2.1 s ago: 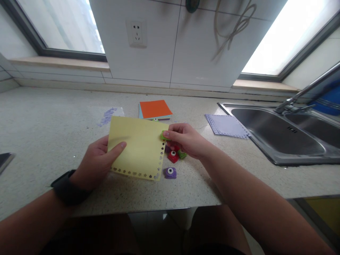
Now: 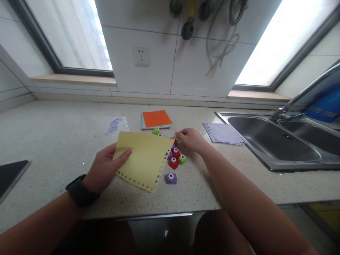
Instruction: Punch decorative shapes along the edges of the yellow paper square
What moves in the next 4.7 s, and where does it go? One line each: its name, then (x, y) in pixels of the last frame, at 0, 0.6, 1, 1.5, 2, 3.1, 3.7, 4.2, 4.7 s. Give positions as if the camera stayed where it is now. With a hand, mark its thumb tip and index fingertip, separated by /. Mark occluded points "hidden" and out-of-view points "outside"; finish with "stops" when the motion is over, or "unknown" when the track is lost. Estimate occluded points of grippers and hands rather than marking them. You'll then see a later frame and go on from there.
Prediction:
yellow paper square: (143, 159) (147, 164) (144, 154) (124, 130) (126, 150) (143, 151) (143, 154) (144, 146) (134, 135)
purple craft punch: hidden hidden hidden (163, 146) (164, 145) (175, 128) (173, 130) (173, 131) (171, 133)
left hand: (132, 152)/(133, 146) (135, 155)/(137, 151) (132, 150)/(133, 144) (121, 140)/(120, 134) (123, 150)/(119, 139) (129, 144)/(133, 139) (142, 157)/(145, 149) (137, 149)/(141, 146) (130, 145)/(128, 138)
right hand: (176, 133)/(177, 139) (175, 135)/(177, 142) (175, 135)/(178, 142) (176, 135)/(173, 136) (162, 145)/(162, 144) (177, 124)/(176, 123) (171, 133)/(171, 127) (171, 133)/(171, 127) (169, 134)/(169, 130)

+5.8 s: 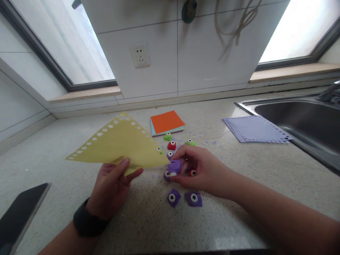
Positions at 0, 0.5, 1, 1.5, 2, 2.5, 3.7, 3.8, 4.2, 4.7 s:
yellow paper square: (121, 143) (122, 144) (131, 147) (137, 146) (137, 147) (137, 147) (137, 148) (137, 148) (137, 148) (139, 145)
purple craft punch: (175, 167) (175, 167) (175, 164) (176, 161) (176, 162) (175, 164) (177, 165) (178, 165) (177, 165) (184, 148)
left hand: (131, 158)/(126, 153) (132, 159)/(126, 153) (135, 161)/(131, 153) (137, 164)/(134, 155) (138, 163)/(134, 152) (139, 165)/(135, 153) (139, 164)/(137, 155) (140, 165)/(137, 156) (140, 164)/(137, 155) (138, 162)/(136, 152)
right hand: (172, 181)/(175, 166) (171, 180)/(175, 167) (170, 175)/(174, 162) (171, 170)/(171, 160) (171, 170)/(171, 164) (170, 173)/(171, 167) (169, 178)/(175, 169) (168, 178)/(175, 168) (169, 175)/(173, 167) (180, 147)/(180, 147)

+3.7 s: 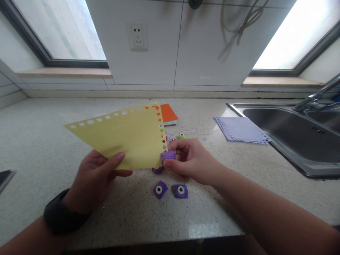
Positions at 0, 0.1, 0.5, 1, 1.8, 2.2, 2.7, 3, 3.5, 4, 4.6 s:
yellow paper square: (125, 137) (125, 137) (126, 136) (129, 134) (136, 142) (138, 143) (136, 141) (137, 139) (150, 100) (135, 101) (136, 101)
purple craft punch: (168, 157) (169, 157) (168, 156) (177, 139) (184, 132) (188, 130) (188, 132) (188, 133) stops
left hand: (127, 153)/(125, 144) (128, 154)/(125, 145) (127, 154)/(125, 144) (125, 152)/(124, 141) (127, 153)/(126, 146) (128, 154)/(127, 147) (126, 152)/(125, 143) (126, 151)/(124, 143) (143, 115)/(139, 112) (133, 114)/(129, 111) (141, 117)/(135, 111)
right hand: (158, 169)/(165, 160) (158, 169)/(165, 159) (159, 166)/(164, 159) (173, 138)/(173, 139) (182, 131)/(182, 134) (186, 128)/(187, 132) (186, 133)/(187, 137) (186, 132)/(188, 135) (192, 128)/(190, 131) (189, 125)/(185, 122) (194, 147)/(192, 149)

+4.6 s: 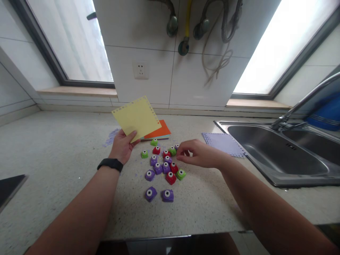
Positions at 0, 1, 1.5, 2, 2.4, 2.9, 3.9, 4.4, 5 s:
yellow paper square: (137, 119) (144, 121) (147, 122) (153, 123) (152, 124) (157, 128) (155, 128) (155, 129) (158, 127)
purple craft punch: (158, 168) (158, 168) (159, 167) (190, 134) (192, 133) (192, 137) (185, 144) (183, 146) (183, 146)
left hand: (139, 132)/(135, 127) (145, 135)/(142, 128) (148, 136)/(144, 128) (154, 137)/(150, 130) (156, 138)/(151, 130) (158, 140)/(154, 137) stops
right hand: (179, 157)/(178, 158) (156, 172)/(160, 165) (156, 173)/(161, 167) (187, 139)/(186, 134) (192, 137)/(192, 130) (188, 143)/(192, 135) (180, 149)/(181, 141) (179, 151)/(179, 144) (179, 151)/(180, 146)

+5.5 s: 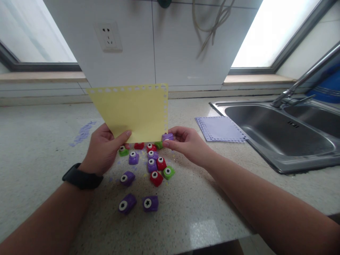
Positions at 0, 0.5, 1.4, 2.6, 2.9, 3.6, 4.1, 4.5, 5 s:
purple craft punch: (167, 137) (167, 137) (168, 137) (168, 136) (168, 136) (168, 136) (169, 135) (167, 136) (172, 130)
right hand: (161, 144)/(163, 137) (161, 144)/(163, 138) (162, 142)/(163, 136) (162, 141)/(163, 137) (162, 141)/(162, 138) (162, 141)/(163, 139) (162, 138)/(164, 139) (161, 139)/(162, 139) (170, 126)/(171, 132)

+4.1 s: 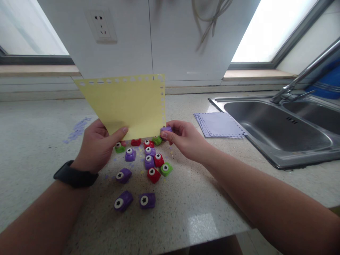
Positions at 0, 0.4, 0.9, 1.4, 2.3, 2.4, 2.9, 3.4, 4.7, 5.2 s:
yellow paper square: (126, 108) (130, 109) (130, 107) (128, 110) (145, 115) (150, 111) (146, 126) (135, 118) (126, 112) (114, 107)
purple craft punch: (166, 130) (165, 132) (169, 125) (171, 143) (171, 149) (171, 149) (171, 149) (171, 149) (171, 149) hidden
left hand: (130, 129)/(124, 120) (129, 129)/(124, 121) (126, 127)/(122, 120) (120, 123)/(117, 116) (129, 126)/(127, 123) (127, 124)/(124, 125) (101, 142)/(148, 125) (135, 129)/(136, 125) (139, 134)/(130, 150) (130, 126)/(134, 146)
right hand: (160, 133)/(162, 135) (158, 134)/(160, 135) (168, 121)/(168, 128) (165, 144)/(171, 148) (171, 120)/(172, 124) (175, 117)/(176, 121) (157, 138)/(157, 137) (161, 132)/(160, 131) (168, 124)/(169, 131) (162, 170)/(159, 169)

